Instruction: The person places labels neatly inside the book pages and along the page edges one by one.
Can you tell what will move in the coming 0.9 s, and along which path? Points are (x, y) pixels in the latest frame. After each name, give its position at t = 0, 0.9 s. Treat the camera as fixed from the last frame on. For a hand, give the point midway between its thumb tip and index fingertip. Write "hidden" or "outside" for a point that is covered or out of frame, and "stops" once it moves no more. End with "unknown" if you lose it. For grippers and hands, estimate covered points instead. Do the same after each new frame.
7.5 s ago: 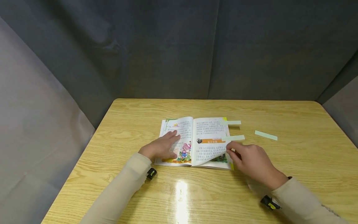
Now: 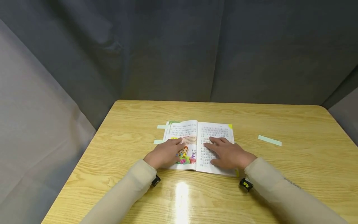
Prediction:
right hand: (211, 151) (225, 141)

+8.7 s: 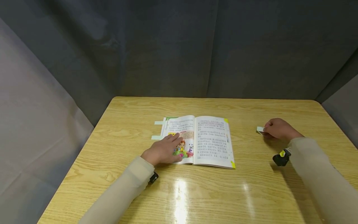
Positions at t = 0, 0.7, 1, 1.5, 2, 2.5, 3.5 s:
pale green label strip: (261, 129) (250, 124) (237, 123) (226, 123) (224, 124) (224, 124) (230, 126)
right hand: (267, 131) (254, 123) (242, 121) (231, 122) (229, 123) (229, 123) (232, 121)

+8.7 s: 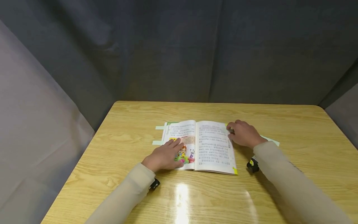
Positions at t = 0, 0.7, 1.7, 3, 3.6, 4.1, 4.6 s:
right hand: (232, 132) (258, 130) (273, 141) (274, 140) (274, 140) (264, 137) (264, 137)

